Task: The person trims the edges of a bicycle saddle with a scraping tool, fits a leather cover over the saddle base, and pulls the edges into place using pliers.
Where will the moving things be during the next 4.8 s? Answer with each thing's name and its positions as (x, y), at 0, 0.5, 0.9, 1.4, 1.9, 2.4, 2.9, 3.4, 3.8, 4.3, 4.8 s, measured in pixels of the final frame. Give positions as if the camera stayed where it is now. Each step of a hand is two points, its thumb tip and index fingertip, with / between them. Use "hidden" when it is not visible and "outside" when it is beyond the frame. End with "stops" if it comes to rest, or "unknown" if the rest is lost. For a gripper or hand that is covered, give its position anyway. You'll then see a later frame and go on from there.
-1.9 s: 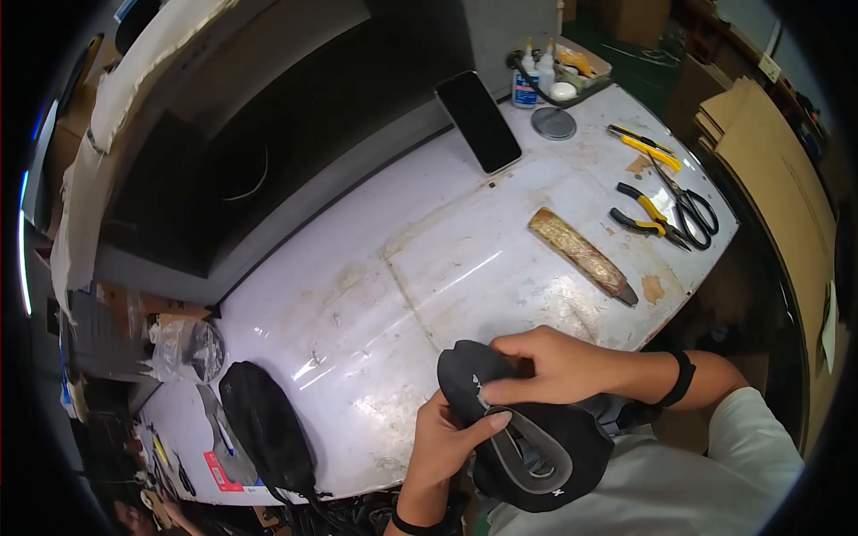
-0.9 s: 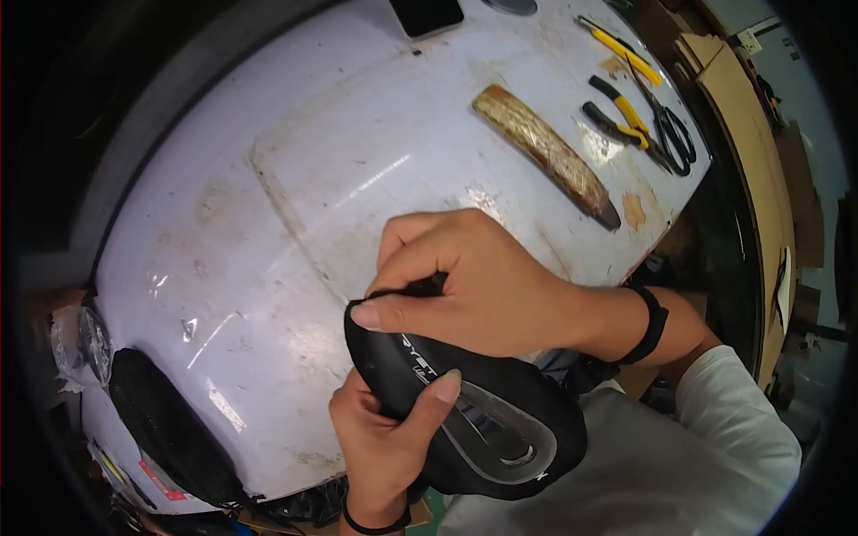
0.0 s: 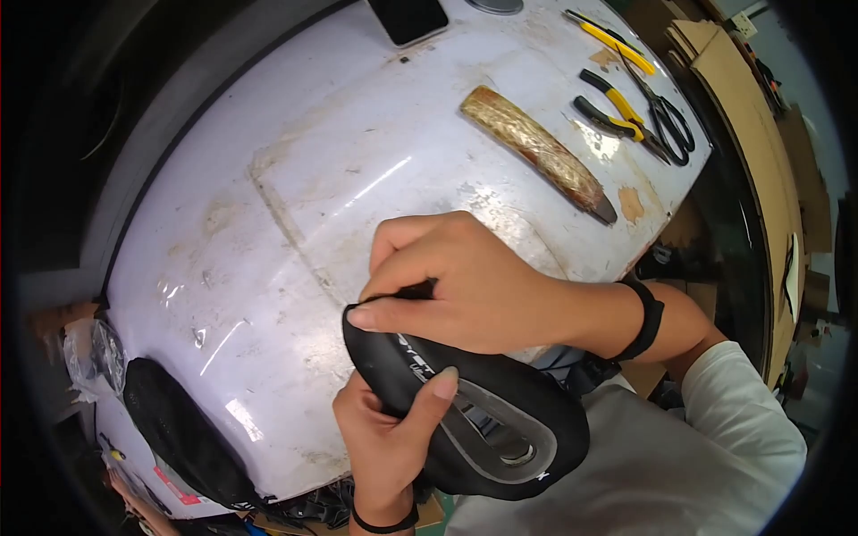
black bicycle saddle with leather cover: (469, 410) (477, 418) (384, 416) (441, 367) (458, 341) (452, 337) (438, 332) (442, 333) (472, 355) (490, 394) (473, 381)
left hand: (450, 372)/(426, 357) (448, 372)/(419, 348) (275, 455)/(240, 419) (396, 476)/(354, 454) (511, 428)/(483, 370) unknown
right hand: (366, 325)/(368, 310) (385, 350)/(335, 243) (528, 290)/(499, 217) (488, 259)/(453, 231) (473, 236)/(458, 265) (424, 228)/(436, 259) (426, 307)/(389, 252) (432, 297)/(382, 238) (520, 299)/(474, 209) (556, 336)/(535, 249) (460, 361)/(446, 293)

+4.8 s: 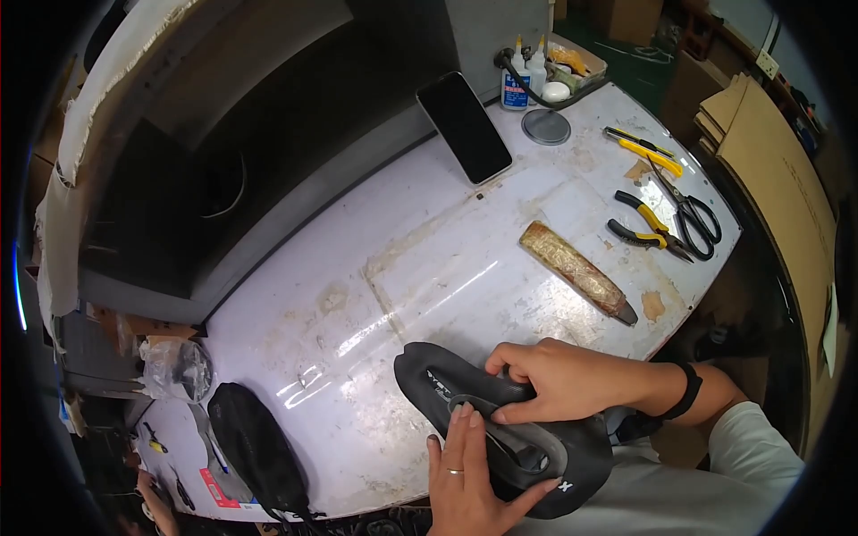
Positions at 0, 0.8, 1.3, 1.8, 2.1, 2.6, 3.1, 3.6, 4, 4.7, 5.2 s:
black bicycle saddle with leather cover: (507, 431) (499, 425) (480, 431) (482, 429) (483, 418) (488, 425) (498, 435) (503, 433) (507, 427) (513, 424) (501, 439)
left hand: (553, 481)/(477, 415) (551, 485)/(498, 421) (435, 448)/(424, 426) (446, 418)/(445, 434) (457, 416)/(448, 442) (462, 411)/(453, 435) (463, 415)/(452, 432) (509, 517)/(509, 496) (494, 507)/(511, 479) (489, 507)/(509, 481) (488, 513)/(501, 483)
right hand: (500, 417)/(498, 373) (521, 401)/(520, 381) (501, 412)/(487, 378) (486, 431)/(454, 387) (487, 431)/(452, 387) (494, 435)/(459, 400) (488, 449)/(466, 408) (499, 448)/(484, 413) (518, 435)/(507, 404) (532, 394)/(531, 378) (549, 410)/(530, 395)

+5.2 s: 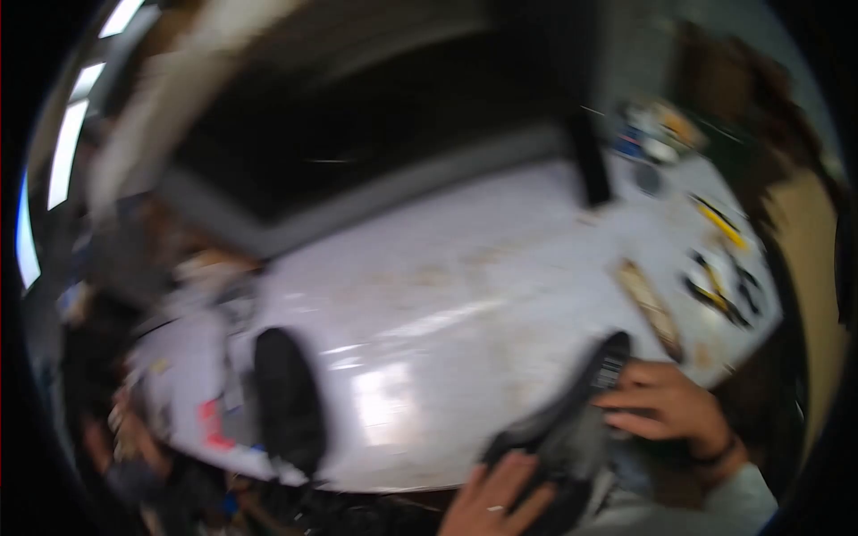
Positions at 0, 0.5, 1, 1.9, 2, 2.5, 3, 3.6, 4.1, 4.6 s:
black bicycle saddle with leather cover: (563, 442) (552, 459) (543, 456) (537, 442) (544, 444) (548, 433) (598, 418) (572, 418) (546, 421) (546, 419)
yellow and black pliers: (716, 291) (716, 291) (716, 291) (716, 291) (716, 291) (716, 291) (712, 287) (688, 431) (593, 489) (592, 478)
left hand: (524, 515)/(551, 485) (486, 519)/(512, 501) (477, 512)/(502, 498) (492, 476)/(499, 452) (497, 466)/(508, 440) (519, 464)/(512, 437) (586, 450)/(588, 407) (595, 444)/(587, 405) (579, 449)/(580, 409) (579, 443)/(581, 407)
right hand: (612, 422)/(602, 404) (631, 424)/(634, 409) (635, 415)/(632, 403) (694, 332)/(702, 313) (694, 332)/(702, 306) (675, 348)/(672, 317) (702, 303)/(718, 282) (726, 441)/(679, 427) (606, 531)/(595, 500) (596, 525)/(588, 488)

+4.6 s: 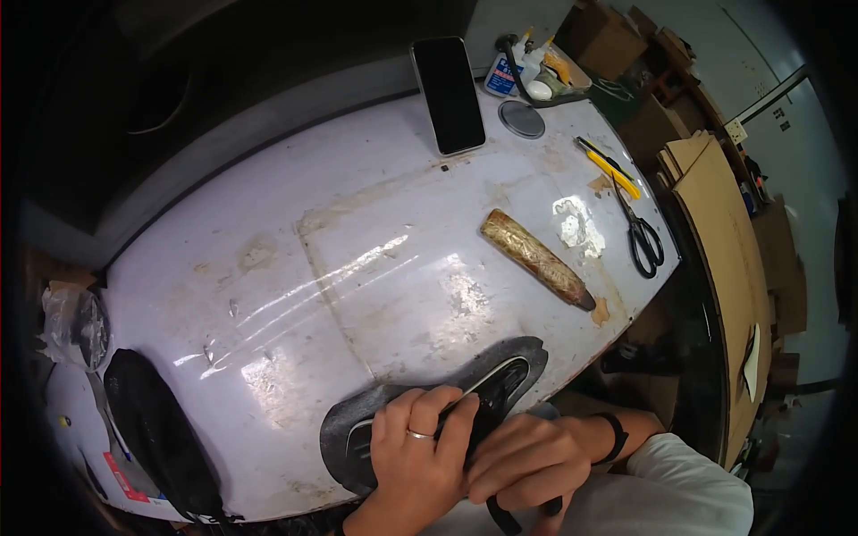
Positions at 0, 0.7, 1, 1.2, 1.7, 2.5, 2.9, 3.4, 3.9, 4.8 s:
black bicycle saddle with leather cover: (429, 418) (431, 417) (445, 408) (447, 409) (439, 413) (437, 418) (434, 420) (432, 424) (438, 412) (440, 404)
yellow and black pliers: (509, 485) (592, 395) (592, 394) (590, 395) (577, 419) (568, 425) (568, 434) (556, 447) (583, 399) (593, 365)
left hand: (478, 437)/(469, 398) (494, 444)/(483, 403) (498, 437)/(491, 405) (500, 435)/(491, 407) (499, 438)/(484, 420) (494, 445)/(488, 420) (494, 446)/(489, 421) (491, 447)/(487, 429) (491, 443)/(490, 412) (499, 434)/(488, 398)
right hand: outside/(508, 496) (683, 348)/(614, 397) (672, 362)/(602, 401) (672, 370)/(600, 404) (674, 416)/(593, 432) (637, 431)/(584, 439) (638, 461)/(576, 451) (637, 473)/(573, 458) (696, 377)/(626, 406) (668, 317)/(612, 366)

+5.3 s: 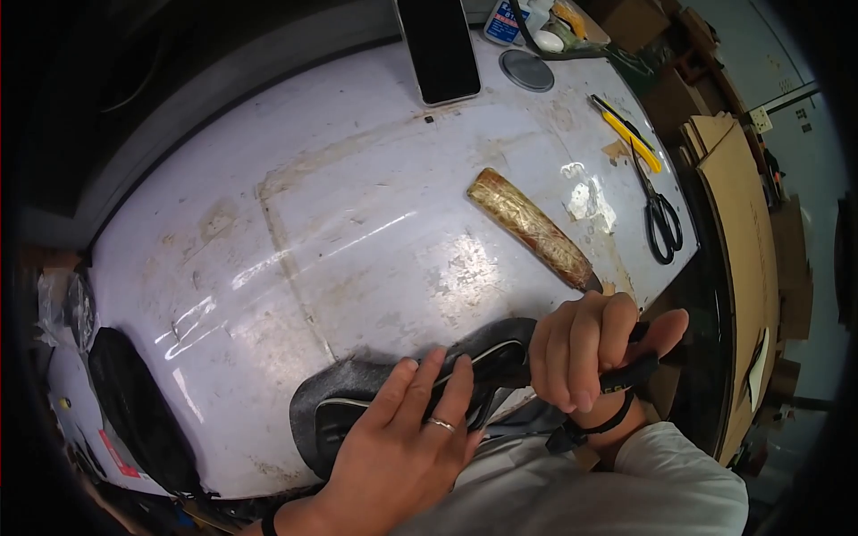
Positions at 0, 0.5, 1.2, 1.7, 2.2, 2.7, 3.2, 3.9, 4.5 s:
black bicycle saddle with leather cover: (409, 398) (416, 391) (418, 392) (434, 385) (442, 398) (396, 390) (417, 401) (426, 402) (444, 392)
yellow and black pliers: (593, 368) (581, 403) (624, 417) (645, 364) (656, 371) (640, 388) (501, 528) (593, 416) (602, 423)
left hand: (471, 436)/(467, 391) (470, 432)/(470, 387) (473, 432)/(477, 380) (480, 427)/(475, 385) (444, 462)/(407, 473) (418, 438)/(381, 376) (448, 432)/(421, 386) (464, 440)/(438, 398) (478, 434)/(469, 417)
right hand: (690, 304)/(616, 366) (709, 374)/(610, 405) (744, 407)/(658, 433) (731, 380)/(665, 377) (727, 394)/(665, 383) (699, 425)/(638, 395) outside/(509, 534) (715, 358)/(619, 415) (714, 395)/(614, 423)

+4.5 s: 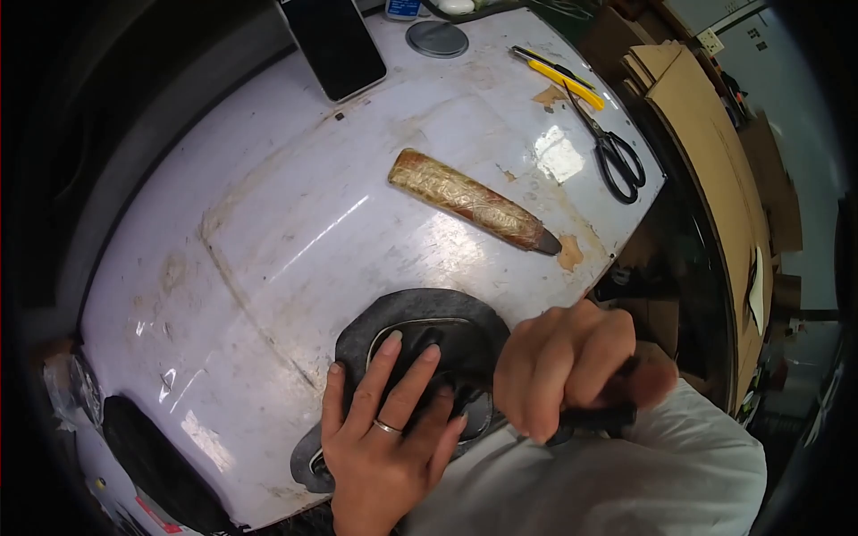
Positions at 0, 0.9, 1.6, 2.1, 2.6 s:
yellow and black pliers: (563, 402) (538, 444) (568, 365) (560, 412) (558, 440)
left hand: (453, 422)/(439, 407) (457, 427)/(449, 399) (461, 427)/(448, 402) (466, 414)/(439, 373) (466, 415)/(443, 374)
right hand: (696, 355)/(581, 399) (644, 481)/(562, 446) (701, 331)/(602, 377) (694, 422)/(569, 419) (663, 459)/(573, 430)

